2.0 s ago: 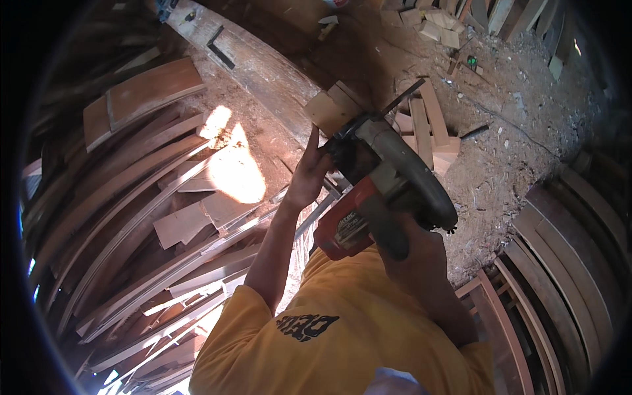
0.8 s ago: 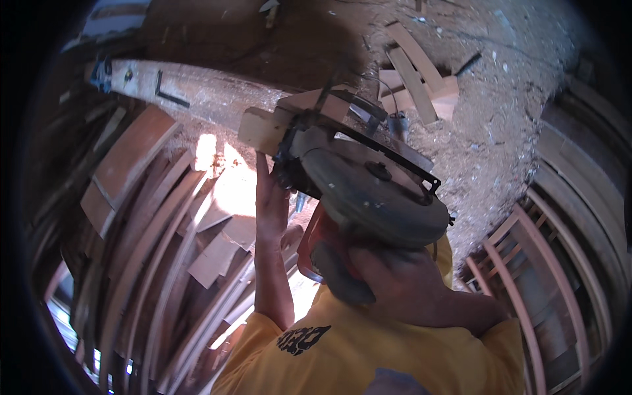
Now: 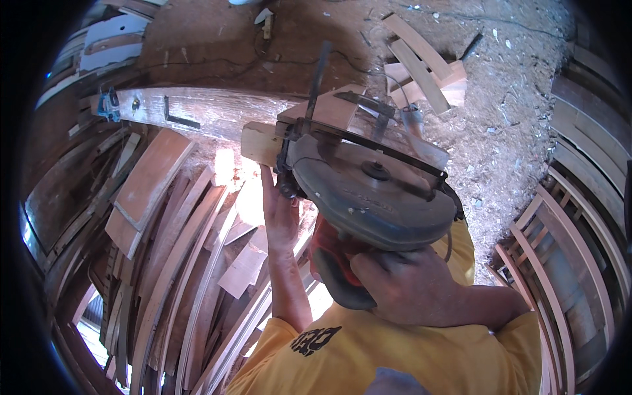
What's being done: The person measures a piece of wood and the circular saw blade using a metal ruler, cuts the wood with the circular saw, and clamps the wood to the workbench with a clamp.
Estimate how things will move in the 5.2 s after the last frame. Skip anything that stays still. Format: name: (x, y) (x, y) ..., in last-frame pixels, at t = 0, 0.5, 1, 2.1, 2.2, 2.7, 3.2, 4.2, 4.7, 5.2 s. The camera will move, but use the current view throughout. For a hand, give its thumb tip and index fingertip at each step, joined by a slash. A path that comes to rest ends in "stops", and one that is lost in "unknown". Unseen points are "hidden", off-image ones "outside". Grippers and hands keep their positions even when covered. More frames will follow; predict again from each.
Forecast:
red and grey circular saw: (357, 197) (354, 192) (349, 191) (337, 188) (336, 187) (329, 187) (323, 185) (311, 179) (304, 174) (263, 157)
left hand: (291, 185)/(267, 153) (285, 185)/(264, 154) (282, 182)/(260, 151) (272, 182)/(249, 152) (274, 180)/(247, 148) (268, 178)/(244, 150) (263, 179)/(244, 152) (259, 177)/(233, 153) (250, 175)/(238, 155) (221, 168)/(214, 150)
right hand: (363, 275)/(361, 263) (358, 271)/(357, 261) (355, 274)/(350, 258) (346, 275)/(340, 259) (345, 274)/(339, 259) (332, 266)/(326, 248) (321, 262)/(318, 244) (310, 260)/(303, 243) (300, 253)/(292, 240) (243, 229)/(235, 208)

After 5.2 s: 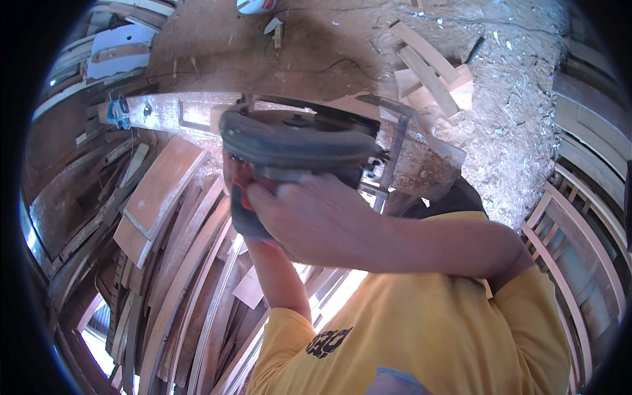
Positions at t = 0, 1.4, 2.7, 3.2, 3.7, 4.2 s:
red and grey circular saw: (294, 153) (375, 259) (490, 212) (478, 210) (443, 203) (419, 189)
left hand: (246, 167)/(237, 150) (346, 274)/(335, 262) (452, 217)/(419, 208) (448, 204)/(415, 187) (379, 188)/(336, 159) (351, 181)/(317, 153)
right hand: (281, 221)/(274, 198) (413, 323)/(403, 314) (513, 258)/(508, 241) (493, 258)/(498, 239) (461, 269)/(468, 245) (432, 265)/(434, 241)

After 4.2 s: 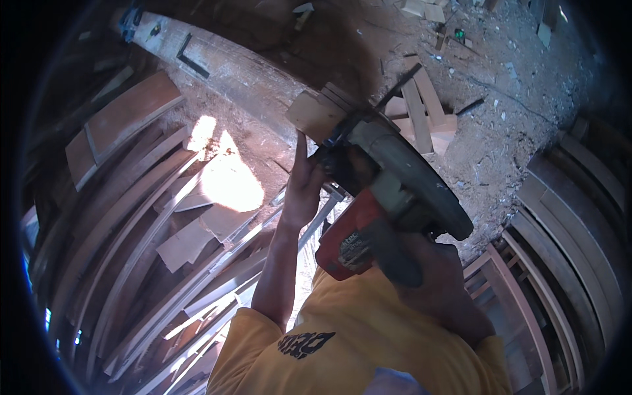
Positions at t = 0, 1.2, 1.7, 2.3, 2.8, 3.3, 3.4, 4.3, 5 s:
red and grey circular saw: (385, 193) (386, 164) (363, 151) (327, 125) (255, 83) (377, 146) (523, 170) (502, 148) (475, 153)
stack of curved wooden boards: (341, 97) (341, 97) (341, 97) (341, 97) (341, 97) (345, 101) (346, 102) (351, 107) (340, 112)
left hand: (320, 168)/(298, 131) (273, 149)/(264, 123) (261, 140)/(258, 119) (256, 131)/(252, 107) (202, 105)/(192, 78) (159, 126)/(148, 67) (240, 73)/(220, 40) (265, 129)/(242, 93) (268, 99)/(242, 81)
right hand: (381, 265)/(390, 241) (349, 247)/(348, 224) (329, 235)/(331, 218) (295, 203)/(298, 191) (224, 154)/(227, 122) (392, 295)/(416, 259) (495, 232)/(516, 205) (495, 147)/(499, 146) (455, 165)/(456, 159)

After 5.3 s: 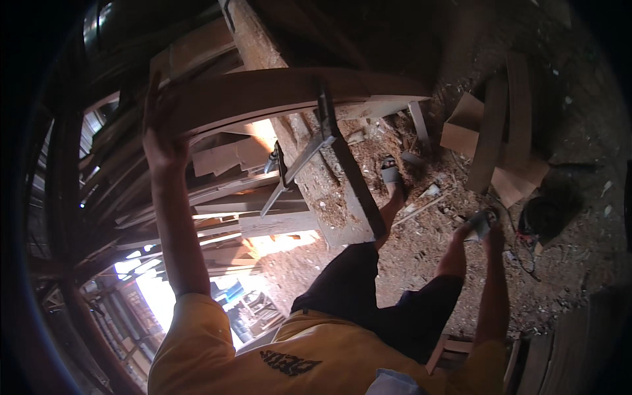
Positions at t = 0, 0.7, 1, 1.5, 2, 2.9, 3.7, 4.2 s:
stack of curved wooden boards: (286, 95) (250, 95) (285, 90) (291, 90) (286, 93) stops
long metal bar clamp: (308, 153) (320, 183) (345, 189) (339, 189) (340, 191) (334, 189) (347, 183) (340, 180)
left hand: (193, 117)/(187, 85) (292, 166)/(286, 153) (308, 164)/(308, 161) (308, 163)/(305, 159) (311, 166)/(308, 162) (305, 176)/(304, 175) (317, 161)/(314, 155) (308, 158)/(311, 151)
right hand: (492, 231)/(497, 222) (200, 123)/(181, 76) (211, 106)/(205, 76) (210, 105)/(207, 78) (212, 106)/(208, 72) (211, 107)/(217, 83) (221, 98)/(230, 69) (225, 99)/(237, 66)

